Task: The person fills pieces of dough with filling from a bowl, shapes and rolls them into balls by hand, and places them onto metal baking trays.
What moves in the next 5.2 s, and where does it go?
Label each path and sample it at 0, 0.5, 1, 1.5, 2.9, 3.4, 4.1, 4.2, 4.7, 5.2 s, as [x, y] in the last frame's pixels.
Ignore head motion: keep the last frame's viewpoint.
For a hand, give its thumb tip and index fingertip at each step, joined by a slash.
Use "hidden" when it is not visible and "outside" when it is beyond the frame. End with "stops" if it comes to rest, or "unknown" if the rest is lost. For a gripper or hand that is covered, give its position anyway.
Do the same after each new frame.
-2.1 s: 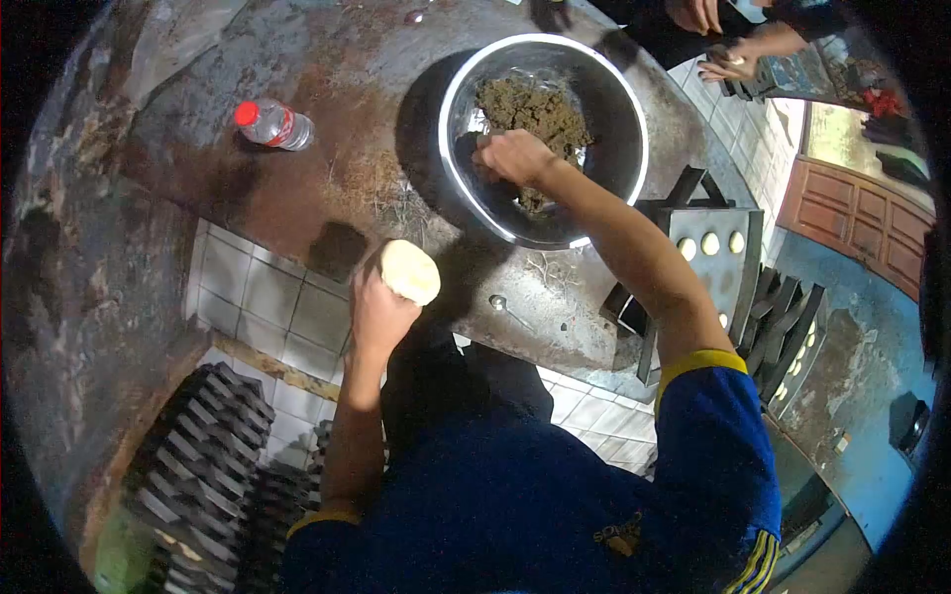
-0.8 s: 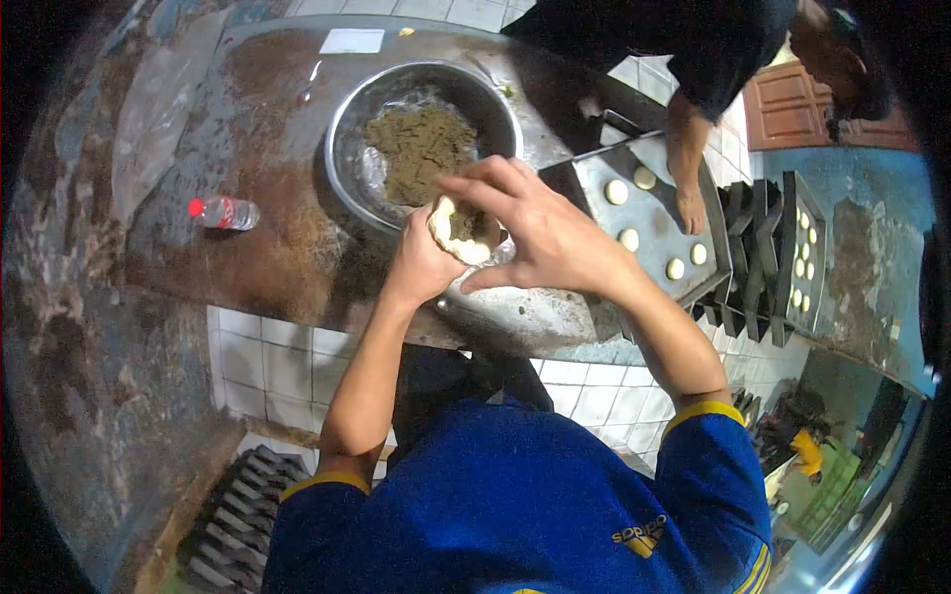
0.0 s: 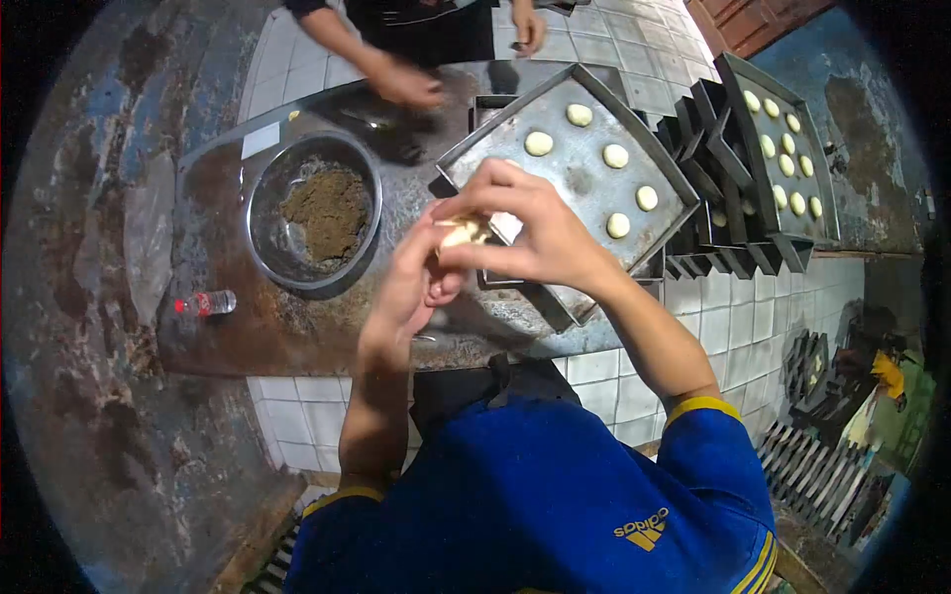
pale dough piece: [462, 233] [591, 180] [651, 181] [620, 151] [557, 109] [557, 109] hidden hidden hidden hidden
pale dough piece: hidden hidden hidden hidden hidden [549, 227] [447, 246] [408, 235] [277, 321] [259, 345]
left hand: [445, 229]/[467, 211] [612, 194]/[588, 149] [660, 203]/[626, 146] [610, 197]/[597, 147] [460, 304]/[438, 280] [475, 303]/[460, 281] [412, 220]/[447, 239] [368, 216]/[409, 230] [307, 309]/[296, 288] [266, 350]/[255, 335]
right hand: [456, 263]/[449, 219] [552, 206]/[544, 171] [619, 236]/[608, 212] [609, 185]/[608, 166] [717, 249]/[671, 252] [561, 237]/[555, 218] [449, 263]/[452, 248] [407, 246]/[416, 242] [250, 299]/[261, 292] [295, 243]/[301, 240]

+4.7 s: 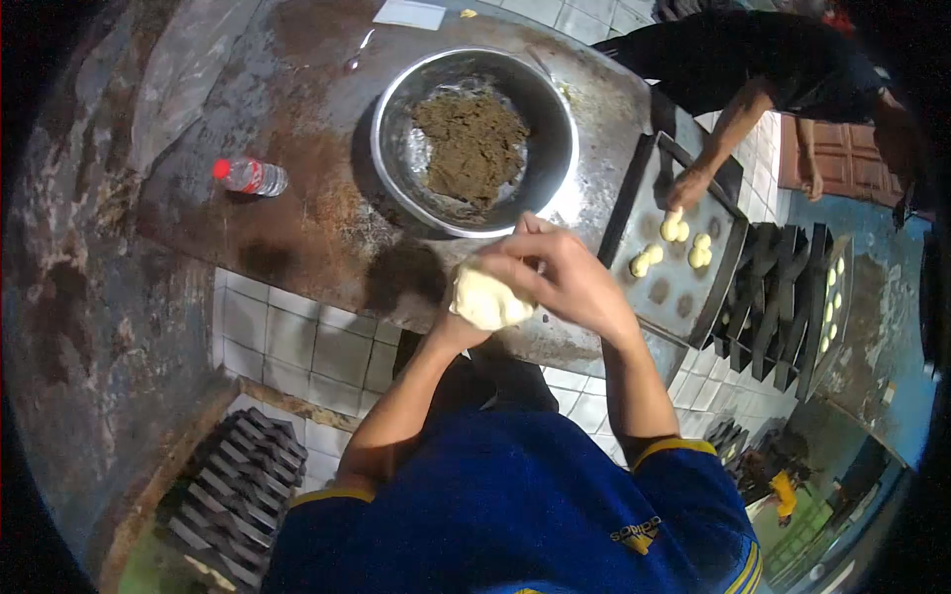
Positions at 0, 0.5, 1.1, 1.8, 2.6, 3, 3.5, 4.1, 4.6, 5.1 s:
pale dough piece: [490, 297] [357, 280] [351, 235] [484, 237] [651, 268] [764, 342] [812, 428] [724, 311] [702, 304] [682, 298]
pale dough piece: [654, 254] [654, 254] [654, 254] [654, 254] [654, 254] [654, 254] [654, 254] [654, 254] [654, 254] [666, 281]
left hand: [523, 294]/[518, 260] [369, 292]/[354, 264] [366, 243]/[356, 226] [508, 284]/[519, 219] [623, 263]/[622, 231] [787, 355]/[794, 326] [833, 422]/[833, 372] [711, 331]/[720, 283] [657, 309]/[660, 290] [657, 271]/[644, 268]
right hand: [495, 264]/[492, 253] [432, 163]/[438, 162] [408, 163]/[399, 143] [503, 277]/[505, 216] [652, 269]/[642, 242] [732, 346]/[749, 303] [791, 412]/[805, 388] [722, 322]/[725, 308] [666, 288]/[678, 267] [679, 288]/[674, 277]

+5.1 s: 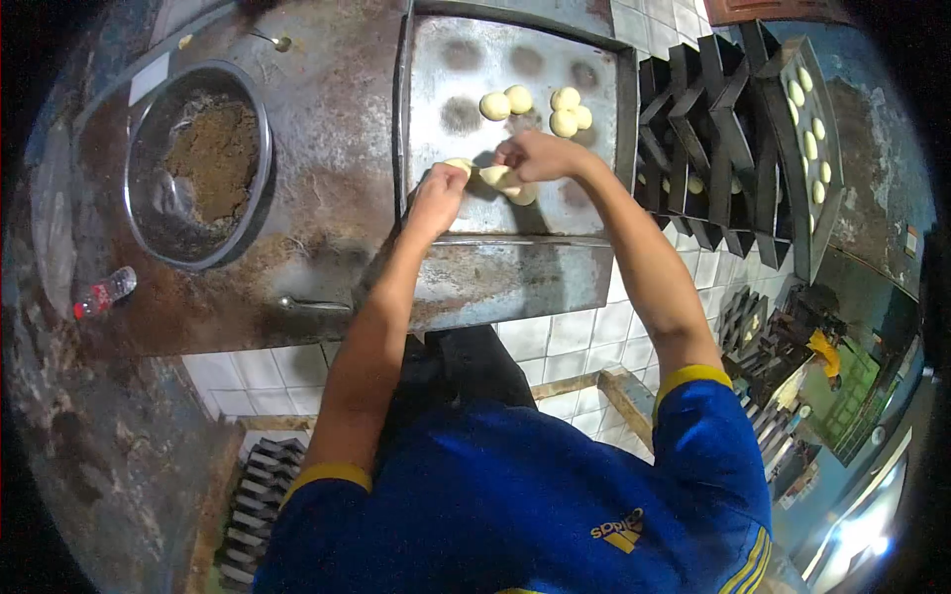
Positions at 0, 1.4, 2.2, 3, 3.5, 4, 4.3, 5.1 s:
pale dough piece: [498, 177] [152, 337] [154, 301] [302, 317] [417, 278] [536, 329] [558, 409] [581, 191]
pale dough piece: [458, 168] hidden hidden hidden hidden hidden [479, 168] [479, 168]
left hand: [465, 172]/[458, 175] [142, 344]/[134, 333] [143, 318]/[126, 294] [326, 393]/[312, 315] [391, 384]/[382, 286] [666, 422]/[684, 363] [692, 449]/[699, 389] [504, 254]/[489, 171]
right hand: [507, 181]/[498, 168] [186, 207]/[191, 201] [123, 324]/[124, 287] [308, 438]/[267, 312] [434, 348]/[405, 282] [572, 353]/[574, 276] [620, 415]/[599, 350] [582, 197]/[593, 174]

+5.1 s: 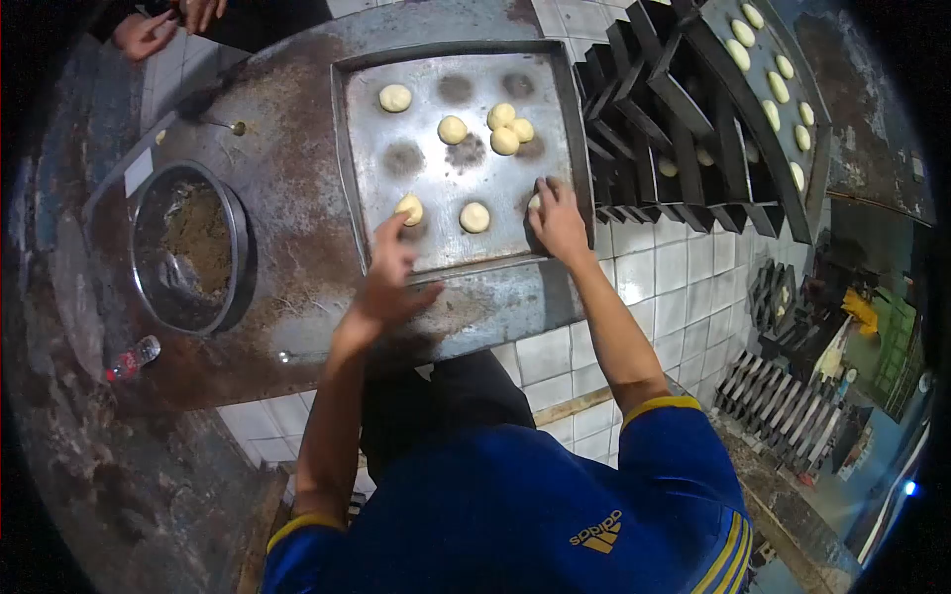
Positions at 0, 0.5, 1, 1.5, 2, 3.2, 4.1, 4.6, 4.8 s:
pale dough piece: [409, 209] [402, 214] [307, 298] [124, 416] [144, 409] [123, 387] [121, 433] [188, 426] [249, 479]
left hand: [438, 289]/[406, 215] [365, 366]/[326, 335] [262, 296]/[280, 280] [104, 407]/[123, 401] [153, 412]/[147, 398] [130, 392]/[118, 377] [128, 453]/[124, 422] [173, 446]/[153, 397] [324, 567]/[247, 519]
right hand: [533, 212]/[540, 185] [442, 225]/[427, 203] [319, 305]/[322, 283] [105, 376]/[119, 379] [137, 301]/[137, 272] [104, 384]/[94, 373] [137, 494]/[90, 428] [212, 452]/[186, 391] [294, 481]/[249, 399]

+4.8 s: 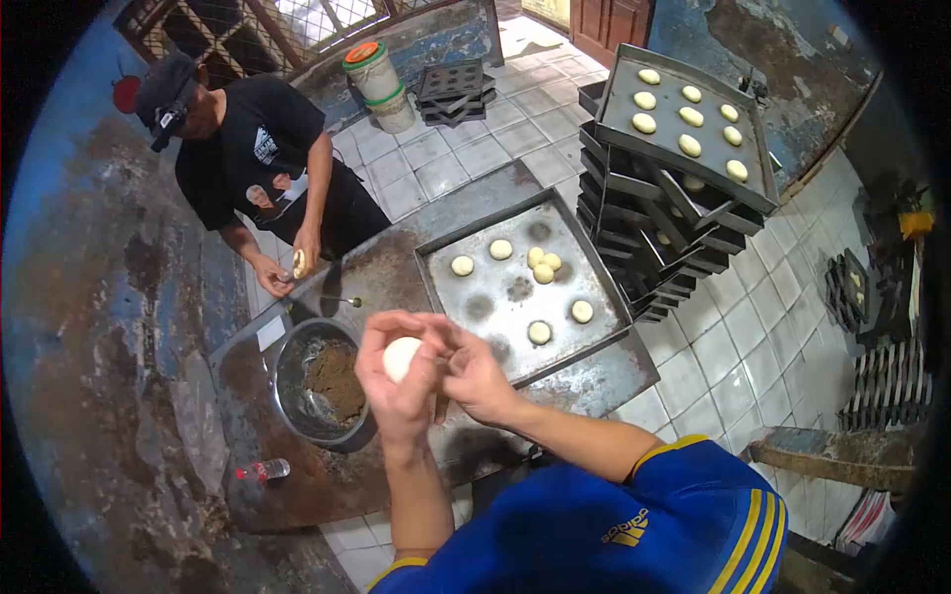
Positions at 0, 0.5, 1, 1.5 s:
pale dough piece: [404, 359] [435, 405] [488, 351] [487, 346]
left hand: [429, 345]/[410, 327] [457, 361]/[422, 356] [492, 374]/[462, 350] [468, 449]/[435, 435]
right hand: [421, 376]/[407, 345] [461, 394]/[453, 384] [491, 359]/[483, 344] [486, 322]/[480, 314]

